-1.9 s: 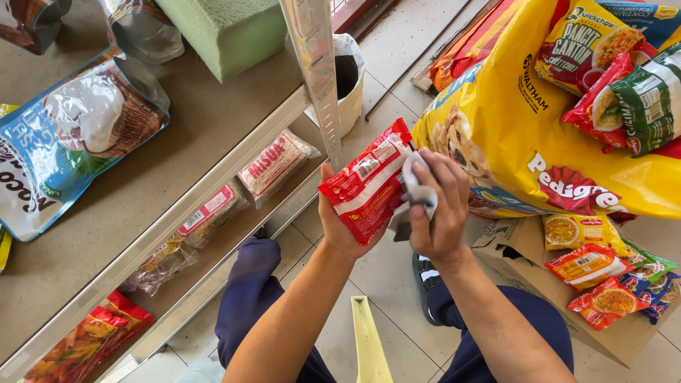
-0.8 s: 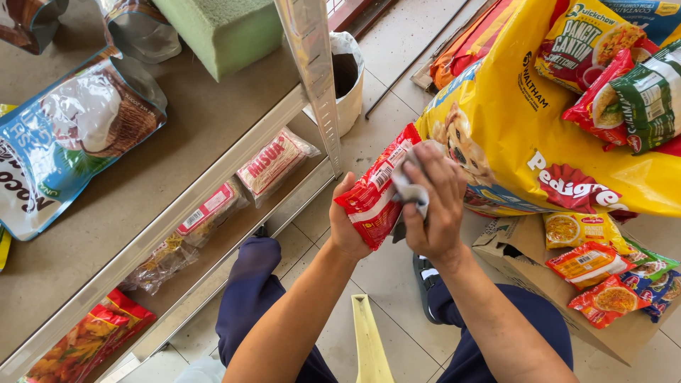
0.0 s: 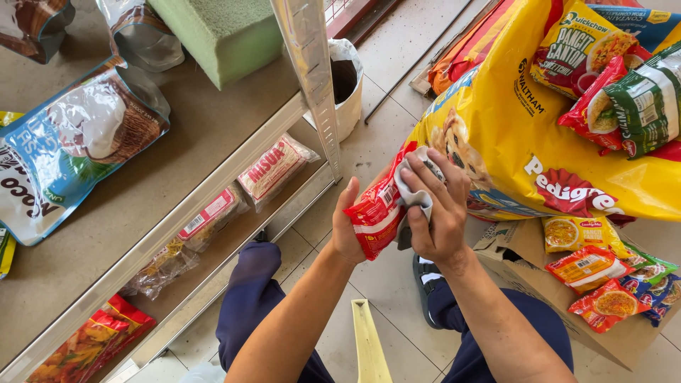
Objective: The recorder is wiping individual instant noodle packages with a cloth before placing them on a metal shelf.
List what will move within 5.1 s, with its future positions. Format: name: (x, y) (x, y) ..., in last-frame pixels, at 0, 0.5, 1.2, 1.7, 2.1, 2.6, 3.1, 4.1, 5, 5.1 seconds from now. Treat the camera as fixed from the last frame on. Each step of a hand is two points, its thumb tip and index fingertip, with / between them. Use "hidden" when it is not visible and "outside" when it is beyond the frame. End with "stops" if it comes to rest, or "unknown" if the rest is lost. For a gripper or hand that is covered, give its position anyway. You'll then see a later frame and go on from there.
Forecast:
gray and white cloth: (415, 195) (420, 195) (390, 198) (395, 193) (398, 191) (390, 200) (391, 204) (418, 190) (413, 190) (407, 195)
left hand: (351, 174)/(401, 157) (348, 170)/(402, 156) (337, 170)/(400, 171) (347, 173)/(403, 173) (347, 171)/(396, 169) (352, 173)/(400, 171) (344, 173)/(392, 166) (370, 189)/(402, 169) (366, 189)/(402, 184) (363, 189)/(397, 186)
right hand: (413, 203)/(404, 168) (423, 221)/(411, 182) (372, 235)/(373, 193) (382, 221)/(382, 182) (391, 204)/(391, 171) (371, 233)/(365, 203) (373, 234)/(365, 204) (425, 180)/(413, 153) (406, 200)/(400, 171) (395, 219)/(385, 190)

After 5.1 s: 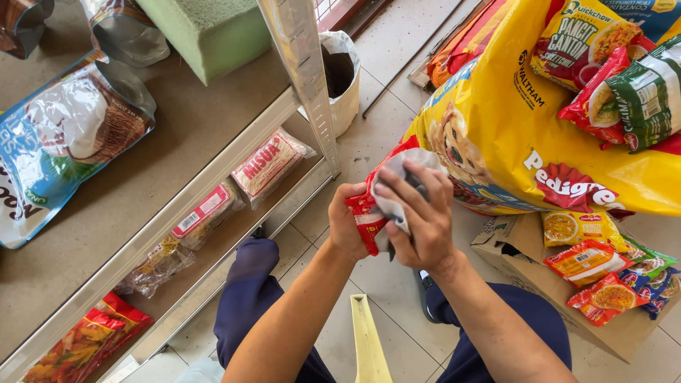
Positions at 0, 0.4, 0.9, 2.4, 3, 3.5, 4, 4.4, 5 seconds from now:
red chicken noodle packet: (378, 198) (380, 196) (383, 200) (376, 191) (375, 194) (374, 193) (381, 197) (379, 191) (365, 179)
gray and white cloth: (402, 191) (411, 184) (414, 183) (392, 200) (388, 201) (390, 201) (398, 196) (424, 188) (448, 180)
left hand: (358, 185)/(392, 181) (357, 185)/(391, 182) (360, 191)/(395, 184) (360, 163)/(391, 142) (352, 162)/(390, 143) (338, 168)/(390, 147) (342, 173)/(393, 149) (352, 168)/(390, 162) (323, 161)/(363, 151)
right hand: (390, 216)/(379, 186) (406, 185)/(400, 158) (412, 182)/(401, 157) (380, 228)/(367, 194) (379, 222)/(371, 188) (373, 234)/(359, 199) (397, 196)/(390, 170) (443, 164)/(431, 149) (487, 153)/(456, 138)

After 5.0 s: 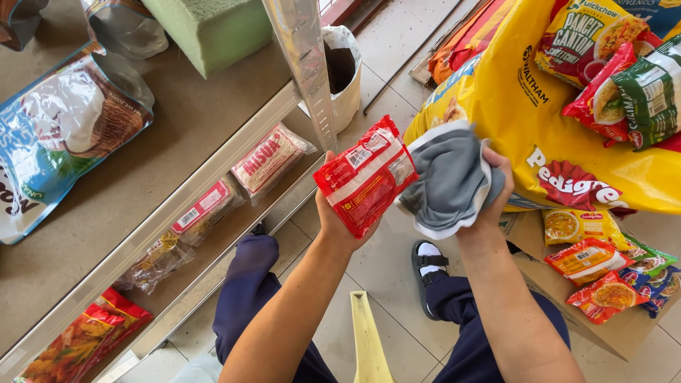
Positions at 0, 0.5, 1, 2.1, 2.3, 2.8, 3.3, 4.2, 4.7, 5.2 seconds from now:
gray and white cloth: (449, 178) (413, 190) (416, 189) (397, 181) (382, 195) (379, 201) (408, 199) (410, 203) (421, 200) (395, 198)
left hand: (323, 158)/(363, 149) (332, 162)/(375, 156) (330, 161)/(378, 154) (326, 161)/(375, 155) (320, 162)/(370, 157) (306, 161)/(361, 151) (325, 167)/(355, 154) (321, 160)/(372, 154) (338, 167)/(376, 159) (336, 165)/(373, 160)
right hand: (490, 150)/(458, 135) (409, 189)/(412, 152) (413, 189)/(416, 153) (384, 204)/(380, 168) (363, 234)/(353, 204) (367, 237)/(356, 206) (411, 210)/(403, 174) (418, 209)/(405, 172) (432, 205)/(418, 166) (376, 232)/(367, 198)

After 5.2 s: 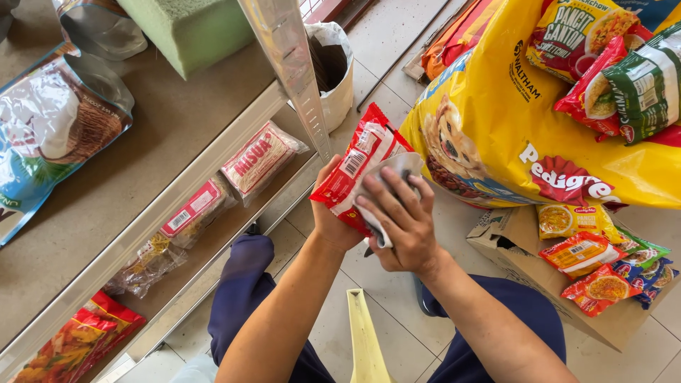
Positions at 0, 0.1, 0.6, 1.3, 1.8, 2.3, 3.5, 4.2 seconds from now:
red chicken noodle packet: (362, 170) (360, 170) (364, 171) (372, 176) (395, 195) (388, 186) (390, 192) (379, 212)
gray and white cloth: (389, 195) (387, 193) (387, 195) (403, 187) (420, 222) (416, 222) (432, 213) (428, 229)
left hand: (331, 161)/(368, 156) (329, 160)/(366, 154) (333, 162)/(373, 157) (355, 173)/(383, 166) (407, 180)/(360, 151) (375, 164)/(359, 165) (384, 194)/(385, 177) (374, 223)/(370, 202)
right hand: (370, 229)/(361, 195) (371, 227)/(362, 193) (369, 229)/(359, 196) (400, 191)/(397, 150) (428, 157)/(391, 158) (435, 152)/(394, 157) (444, 151)/(429, 150) (437, 177)/(429, 177)

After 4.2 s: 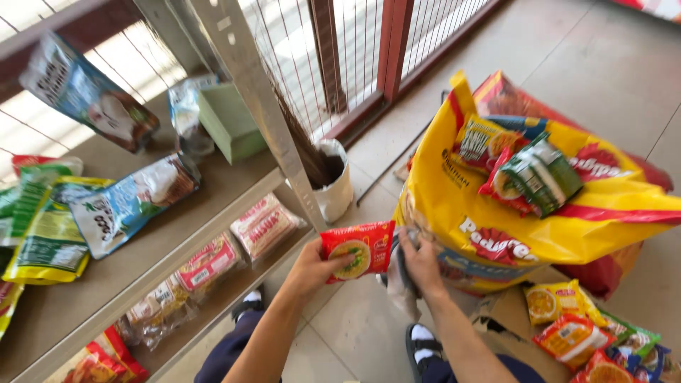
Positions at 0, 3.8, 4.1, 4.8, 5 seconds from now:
red chicken noodle packet: (358, 251) outside outside outside hidden
gray and white cloth: (401, 274) hidden hidden hidden (349, 323)
left hand: (353, 257)/(352, 244) outside outside outside outside

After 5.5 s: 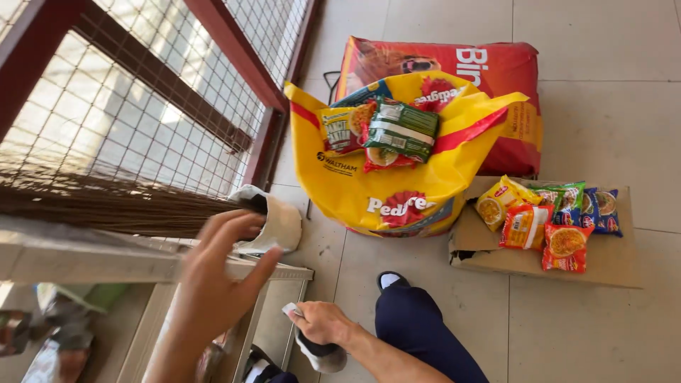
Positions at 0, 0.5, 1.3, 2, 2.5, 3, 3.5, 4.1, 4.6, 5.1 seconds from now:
gray and white cloth: (319, 345) (336, 335) (341, 321) (339, 311) (328, 277) (217, 312) (256, 304) (261, 295) (290, 276) (290, 278)
red chicken noodle packet: (385, 152) (383, 153) (343, 161) (269, 286) (259, 292) (242, 287) (243, 297) (243, 288) (275, 267) (276, 264)
left hand: (275, 250)/(260, 220) (382, 166)/(360, 149) (330, 162)/(329, 166) (245, 284)/(259, 267) (225, 295)/(246, 271) (237, 296)/(254, 273) (228, 304)/(248, 277) (225, 304)/(263, 265) (259, 277)/(285, 249) (259, 274)/(287, 248)
right hand: (289, 313)/(299, 318) (306, 295)/(301, 285) (310, 295)/(309, 284) (326, 268)/(328, 267) (337, 243)/(321, 241) (212, 333)/(208, 312) (254, 316)/(235, 283) (259, 300)/(243, 269) (283, 286)/(271, 257) (285, 289)/(271, 261)

